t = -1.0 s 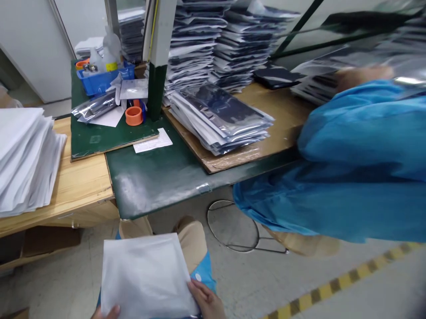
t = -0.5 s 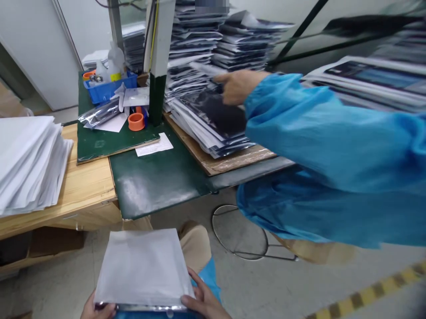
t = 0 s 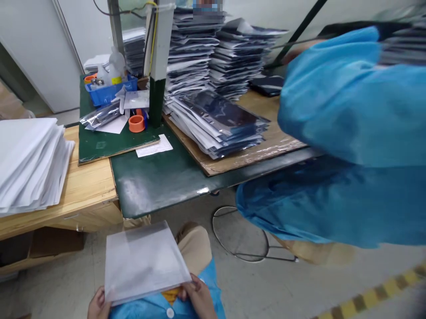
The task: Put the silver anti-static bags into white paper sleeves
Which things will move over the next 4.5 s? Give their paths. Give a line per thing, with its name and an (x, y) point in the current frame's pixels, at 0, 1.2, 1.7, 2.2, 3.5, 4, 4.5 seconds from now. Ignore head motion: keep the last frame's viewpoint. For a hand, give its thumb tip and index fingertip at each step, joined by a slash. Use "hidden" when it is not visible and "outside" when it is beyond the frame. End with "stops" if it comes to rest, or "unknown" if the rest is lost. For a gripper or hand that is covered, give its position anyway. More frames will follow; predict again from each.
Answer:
white paper sleeve: (144, 263) hidden hidden (32, 95) stops
stack of silver bags and sleeves: (217, 122) (217, 122) (217, 122) (217, 122) (206, 117) (167, 169) (156, 176)
silver anti-static bag: hidden hidden hidden hidden hidden (169, 166) (155, 168)

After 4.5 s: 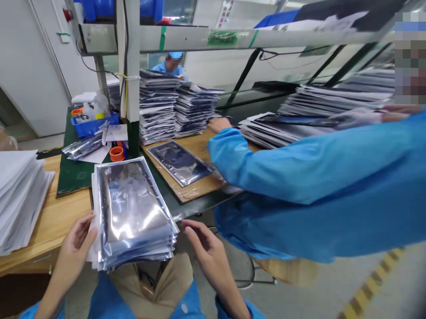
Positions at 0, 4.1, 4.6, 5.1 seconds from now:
silver anti-static bag: (133, 204) hidden (177, 256) (142, 316)
white paper sleeve: hidden (124, 208) (126, 221) (61, 263)
left hand: (100, 228)/(95, 218) (103, 261)/(98, 274) (118, 299)/(120, 307) outside/(36, 316)

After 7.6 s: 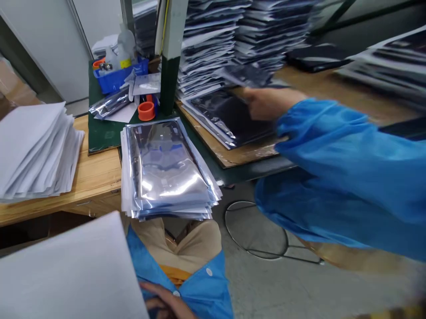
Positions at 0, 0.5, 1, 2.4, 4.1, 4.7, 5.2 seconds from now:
silver anti-static bag: (168, 164) (168, 164) (168, 164) (159, 157) (217, 219) (198, 210) (201, 226)
white paper sleeve: hidden hidden hidden (111, 141) (162, 147) (155, 159) (132, 182)

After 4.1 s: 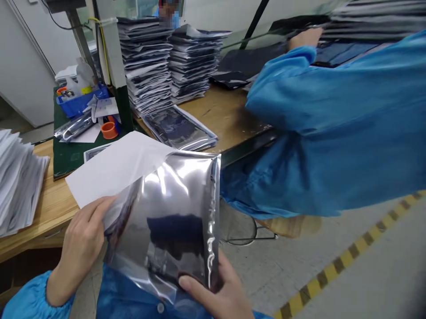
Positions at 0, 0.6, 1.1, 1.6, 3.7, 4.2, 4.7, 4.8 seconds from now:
silver anti-static bag: (170, 226) (160, 221) (168, 235) outside hidden hidden hidden hidden
white paper sleeve: (113, 170) (102, 183) (80, 210) (79, 291) hidden outside outside outside
left hand: (98, 219)/(113, 199) (97, 238)/(99, 245) (52, 272)/(83, 250) (67, 311)/(70, 296) unknown
right hand: (180, 274)/(187, 241) (155, 250)/(165, 228) outside/(142, 273) (163, 259)/(154, 257) unknown

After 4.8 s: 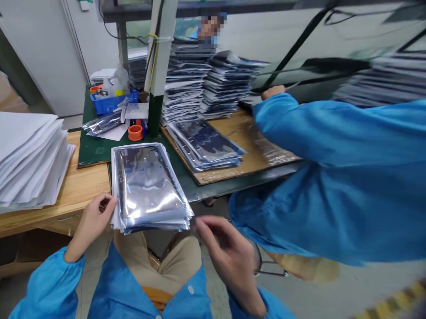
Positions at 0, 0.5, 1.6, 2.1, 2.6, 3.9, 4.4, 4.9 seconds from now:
silver anti-static bag: (149, 183) (149, 183) (233, 213) hidden hidden (151, 280) (128, 307) (132, 311)
white paper sleeve: hidden hidden (125, 170) (135, 169) (135, 170) (107, 229) (123, 259) (133, 262)
left hand: (114, 199)/(113, 205) (126, 194)/(117, 188) (98, 157)/(105, 156) (151, 175)/(147, 180) (117, 203)/(120, 184) (76, 264)/(76, 257) (95, 270)/(98, 266) (107, 275)/(114, 277)
right hand: (195, 227)/(194, 227) (182, 197)/(189, 206) (281, 257)/(266, 220) unknown

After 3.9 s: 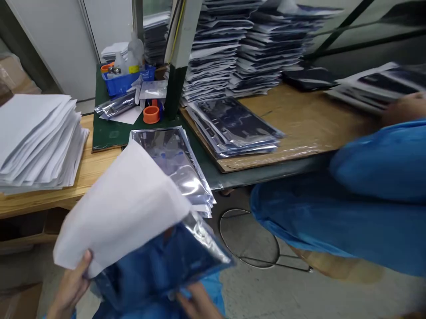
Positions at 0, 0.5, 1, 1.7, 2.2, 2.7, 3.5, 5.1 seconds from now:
silver anti-static bag: (166, 261) (143, 282) (147, 286) (151, 295) (164, 289) hidden hidden hidden
white paper sleeve: (122, 211) (137, 241) (146, 242) (149, 253) (148, 251) (153, 260) (142, 253) hidden
left hand: (94, 241)/(94, 234) (111, 247)/(113, 243) (122, 252)/(128, 254) (116, 268)/(116, 272) (118, 238)/(119, 238) (124, 266)/(124, 265) (110, 283)/(109, 283) unknown
right hand: (161, 310)/(163, 297) (182, 238)/(180, 230) (187, 246)/(184, 243) (189, 266)/(188, 267) (180, 233)/(177, 231) (186, 260)/(183, 254) (172, 263)/(171, 252) (168, 292)/(157, 269)

